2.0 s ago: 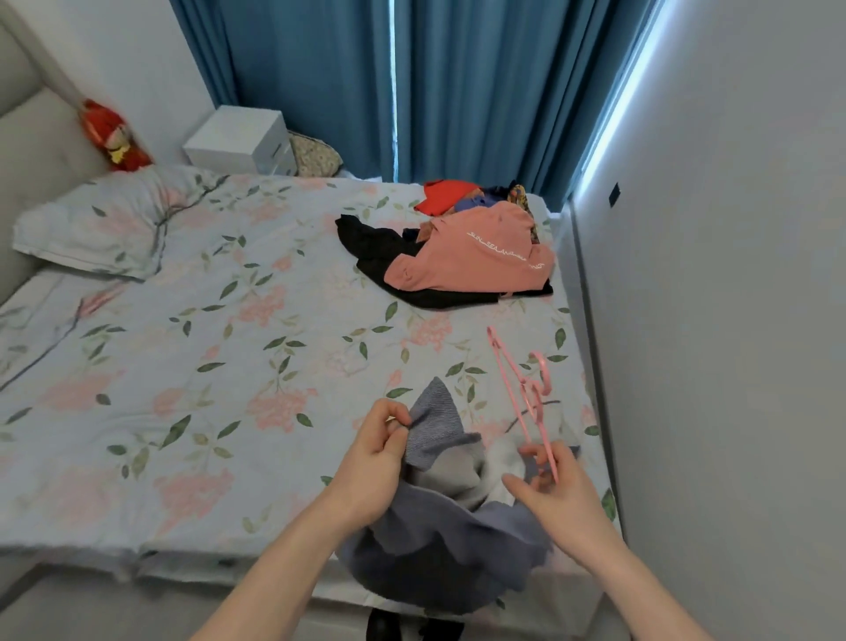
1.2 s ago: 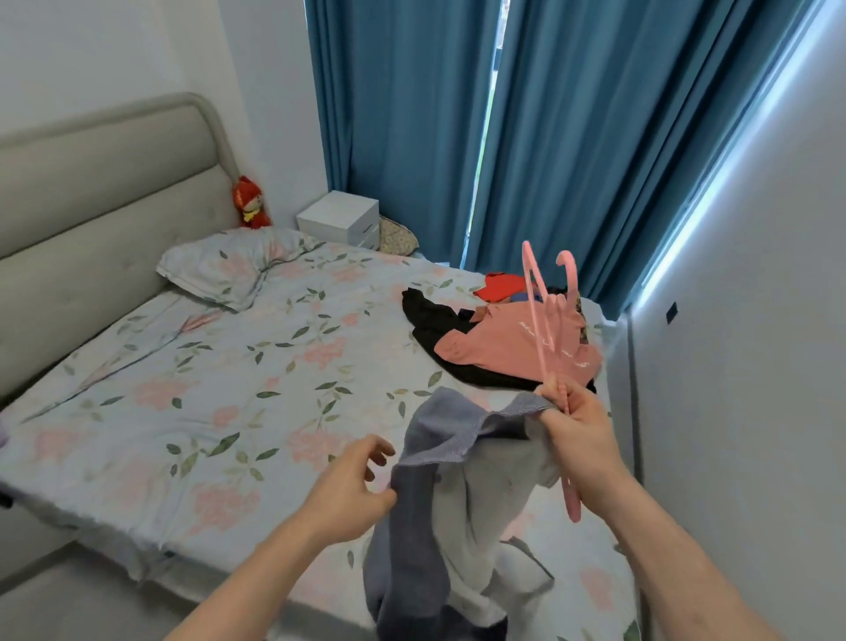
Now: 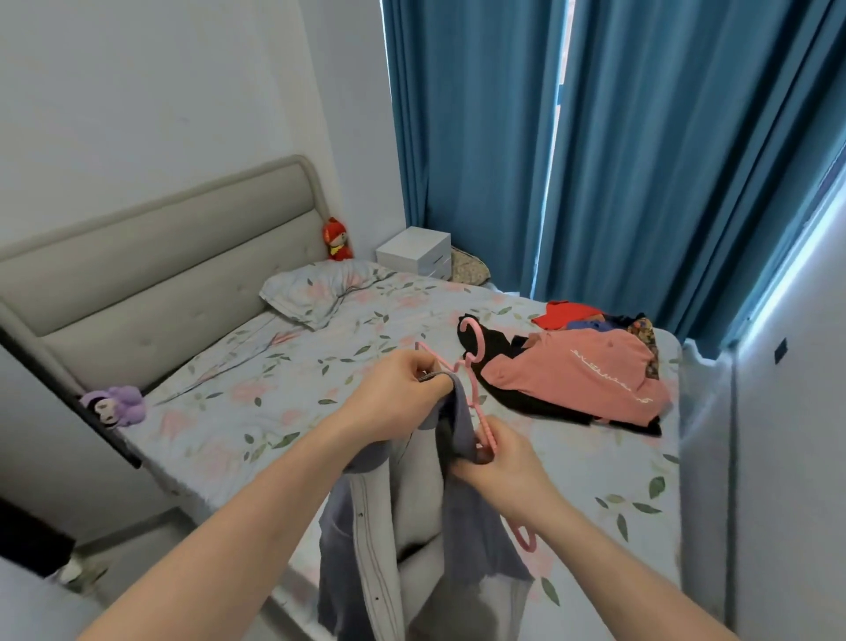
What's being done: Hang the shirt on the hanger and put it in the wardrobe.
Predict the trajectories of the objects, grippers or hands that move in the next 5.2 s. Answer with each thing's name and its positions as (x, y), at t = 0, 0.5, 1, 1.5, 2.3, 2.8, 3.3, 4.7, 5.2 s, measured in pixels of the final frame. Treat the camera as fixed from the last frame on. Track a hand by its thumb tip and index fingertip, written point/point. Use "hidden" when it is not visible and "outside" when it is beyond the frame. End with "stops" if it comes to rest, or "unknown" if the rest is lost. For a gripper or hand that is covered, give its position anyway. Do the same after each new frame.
grey-blue button shirt: (420, 529) (413, 531) (413, 543) (391, 536) (376, 529) (376, 513) (377, 499) (411, 488) (413, 486)
pink plastic hanger: (478, 416) (452, 388) (480, 395) (484, 426) (461, 443) (449, 439) (463, 406) (471, 408) (466, 397)
left hand: (442, 379)/(423, 396) (327, 493)/(315, 503) (370, 479)/(354, 485) (324, 407)/(330, 419) (309, 383)/(312, 403) (324, 331)/(317, 366) (312, 308)/(302, 347) (422, 378)/(441, 376) (401, 368)/(409, 346)
right hand: (452, 467)/(476, 455) (467, 422)/(476, 414) (494, 430)/(500, 422) (496, 424)/(507, 452) (497, 431)/(482, 468) (483, 429)/(470, 461) (509, 395)/(490, 425) (488, 408)/(513, 456) (481, 403)/(513, 446)

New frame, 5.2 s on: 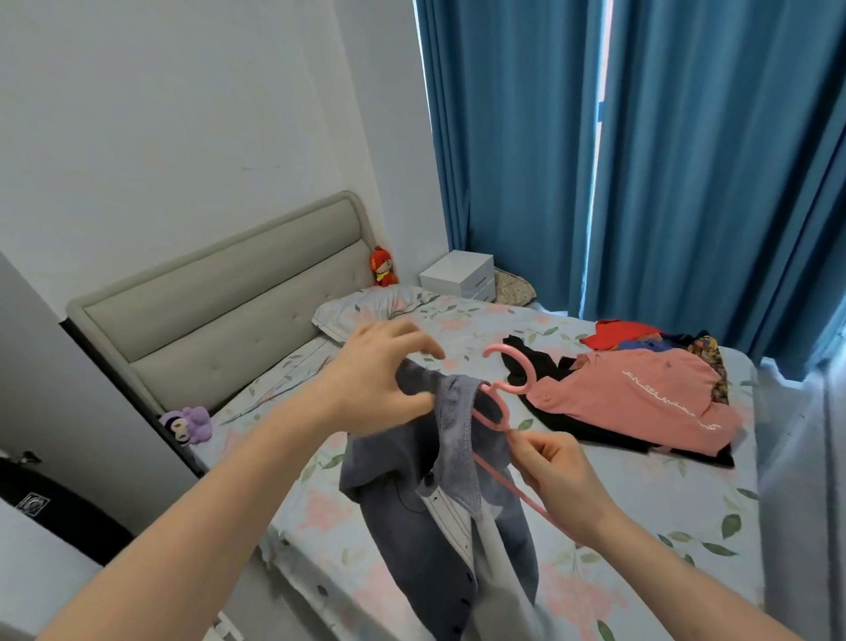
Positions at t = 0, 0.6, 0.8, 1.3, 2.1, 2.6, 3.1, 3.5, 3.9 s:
grey-blue button shirt: (443, 509) (411, 501) (410, 501) (432, 488) (476, 455) (458, 467) (453, 451) (443, 458) (465, 447)
pink plastic hanger: (494, 423) (479, 391) (479, 385) (435, 367) (457, 344) (434, 373) (426, 343) (491, 317) (452, 314)
left hand: (430, 394)/(439, 373) (404, 361)/(378, 367) (399, 354)/(375, 360) (365, 375)/(374, 380) (372, 346)/(365, 345) (340, 356)/(338, 344) (334, 337)/(326, 335) (374, 343)/(373, 329) (342, 333)/(342, 329)
right hand: (508, 428)/(544, 473) (530, 470)/(531, 433) (463, 466)/(473, 409) (516, 328)/(521, 335) (480, 350)/(499, 350) (544, 325)/(546, 321) (475, 350)/(496, 358) (427, 392)/(439, 402) (488, 377)/(485, 377)

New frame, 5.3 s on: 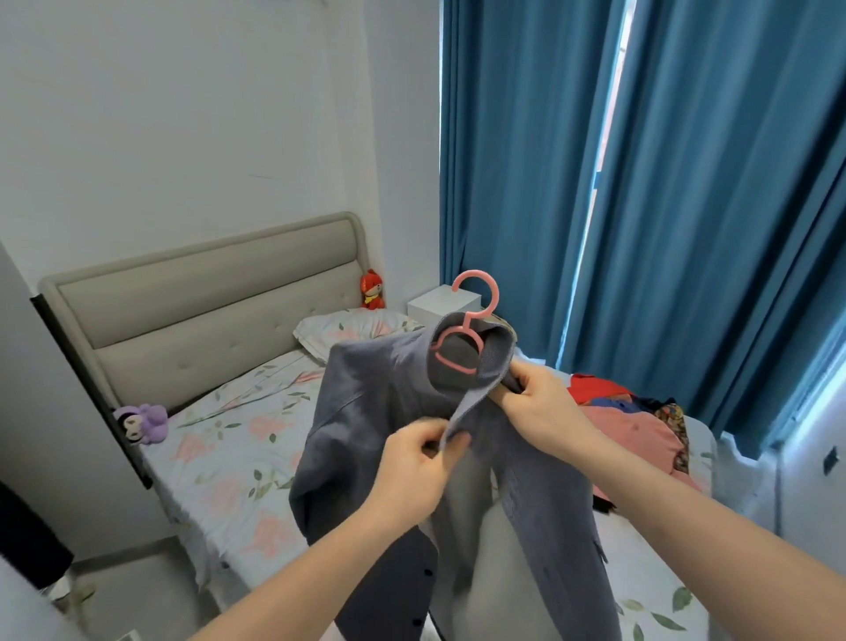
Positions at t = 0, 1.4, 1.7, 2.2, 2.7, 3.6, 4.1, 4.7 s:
grey-blue button shirt: (456, 489) (350, 522) (256, 535) (134, 539) (100, 474) (94, 384) (76, 355) (29, 339)
pink plastic hanger: (459, 350) (327, 402) (256, 396) (147, 385) (77, 358) (57, 308) (53, 283) (0, 282)
left hand: (470, 437)/(473, 446) (271, 404)/(265, 423) (197, 412)/(185, 441) (90, 404)/(73, 436) (105, 405)/(74, 357) (33, 340)/(46, 325) (26, 305)/(32, 289) outside
right hand: (481, 381)/(487, 393) (378, 423)/(367, 436) (305, 417)/(292, 427) (192, 408)/(193, 412) (123, 384)/(110, 388) (124, 333)/(140, 339) (108, 310)/(123, 321) (60, 306)/(71, 311)

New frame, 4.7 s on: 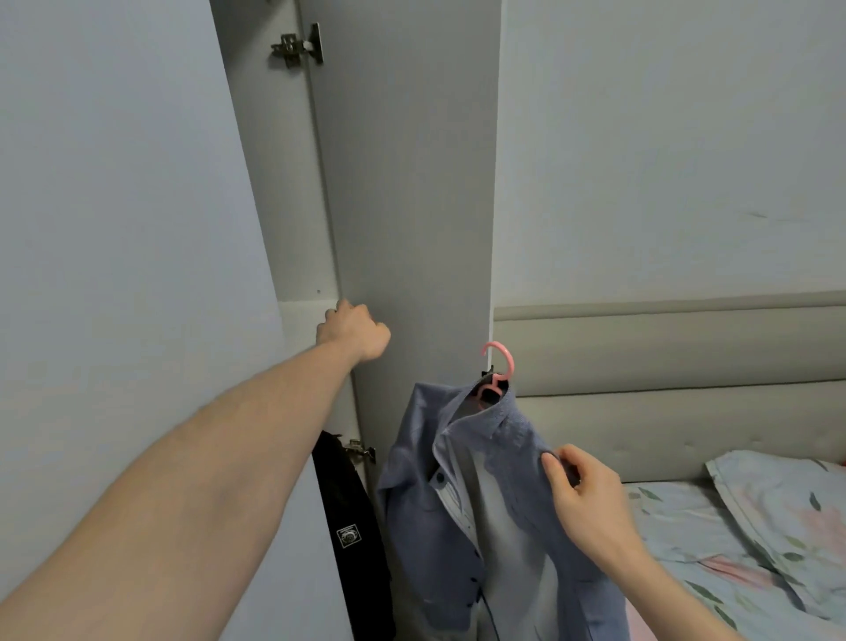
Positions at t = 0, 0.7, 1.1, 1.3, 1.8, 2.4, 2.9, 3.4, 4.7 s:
grey-blue button shirt: (500, 509) (425, 413) (420, 404) (419, 403) (419, 409) (387, 412) (389, 420) (379, 437) (372, 403)
pink plastic hanger: (492, 389) (404, 364) (395, 358) (394, 358) (374, 359) hidden hidden hidden hidden
black garment with white logo: (352, 535) (352, 535) (352, 535) (332, 511) (334, 518) (352, 515) (352, 469) stops
left hand: (371, 328)/(362, 325) (325, 325)/(314, 322) (355, 400)/(357, 386) (338, 437)/(325, 406) (322, 450)/(321, 445) (319, 450)/(318, 446) (315, 361)/(312, 330) (306, 372)/(301, 330) (316, 370)/(302, 332)
right hand: (549, 457)/(570, 488) (439, 403)/(451, 420) (431, 396)/(441, 408) (431, 395)/(440, 407) (414, 389)/(422, 400) (348, 374)/(358, 386) (328, 368)/(336, 378) (313, 394)/(321, 403) (392, 387)/(385, 364)

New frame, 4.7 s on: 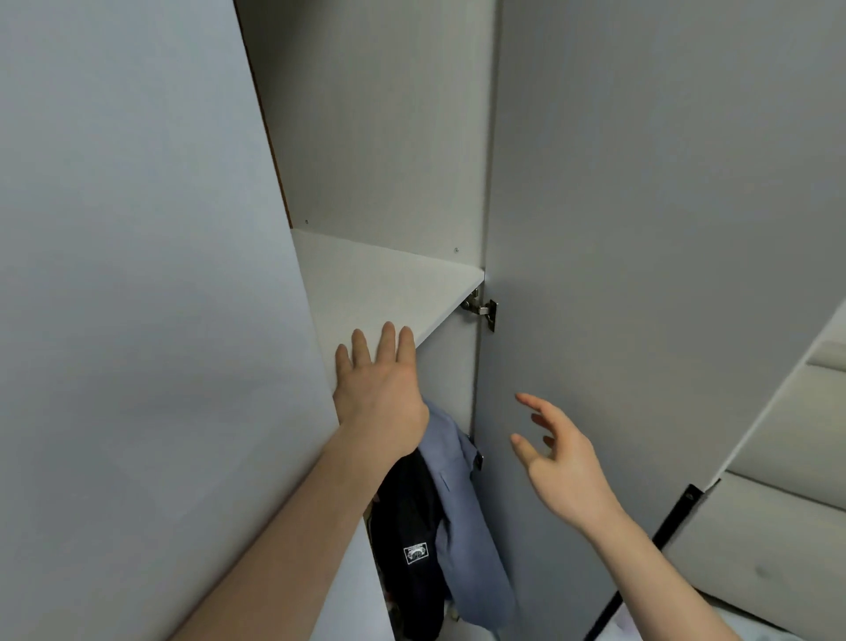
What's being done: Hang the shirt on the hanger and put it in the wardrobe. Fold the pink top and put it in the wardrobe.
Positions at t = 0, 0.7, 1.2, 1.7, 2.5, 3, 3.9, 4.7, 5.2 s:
left hand: (402, 383)/(401, 319) outside/(580, 580) outside unknown
right hand: (514, 439)/(515, 397) outside unknown

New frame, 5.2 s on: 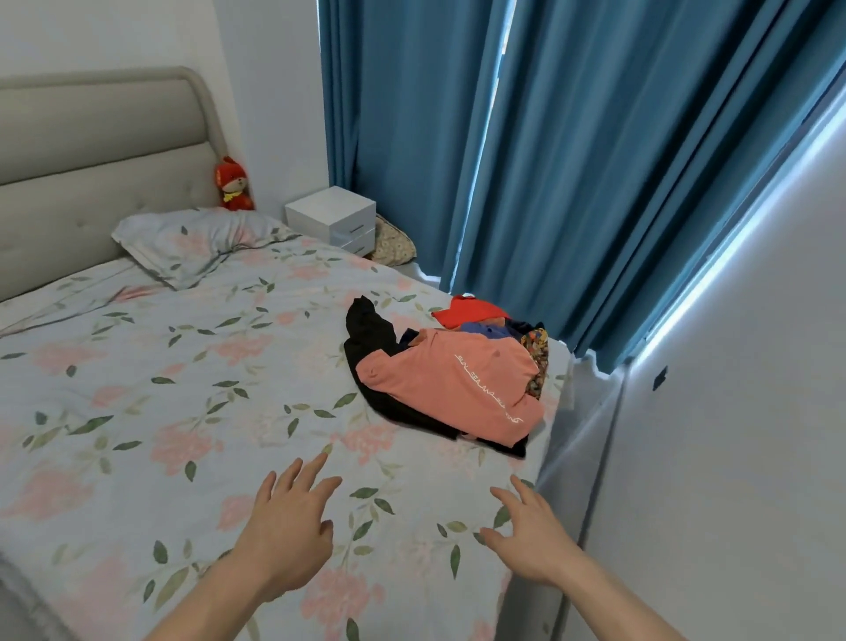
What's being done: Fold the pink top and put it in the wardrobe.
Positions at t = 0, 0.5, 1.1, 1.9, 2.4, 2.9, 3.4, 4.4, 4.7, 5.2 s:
pink top with white lettering: (460, 383) (460, 383) (460, 388) (461, 379) (455, 397) (405, 595) outside outside outside outside
left hand: (329, 508)/(340, 463) (417, 410)/(415, 391) (424, 417)/(422, 405) (419, 417)/(415, 405) (443, 417)/(433, 393) outside outside outside outside outside
right hand: (480, 524)/(493, 482) (517, 431)/(518, 409) (503, 419)/(514, 426) (498, 393)/(496, 394) (499, 330)/(488, 325) (458, 515)/(434, 517) outside outside outside outside

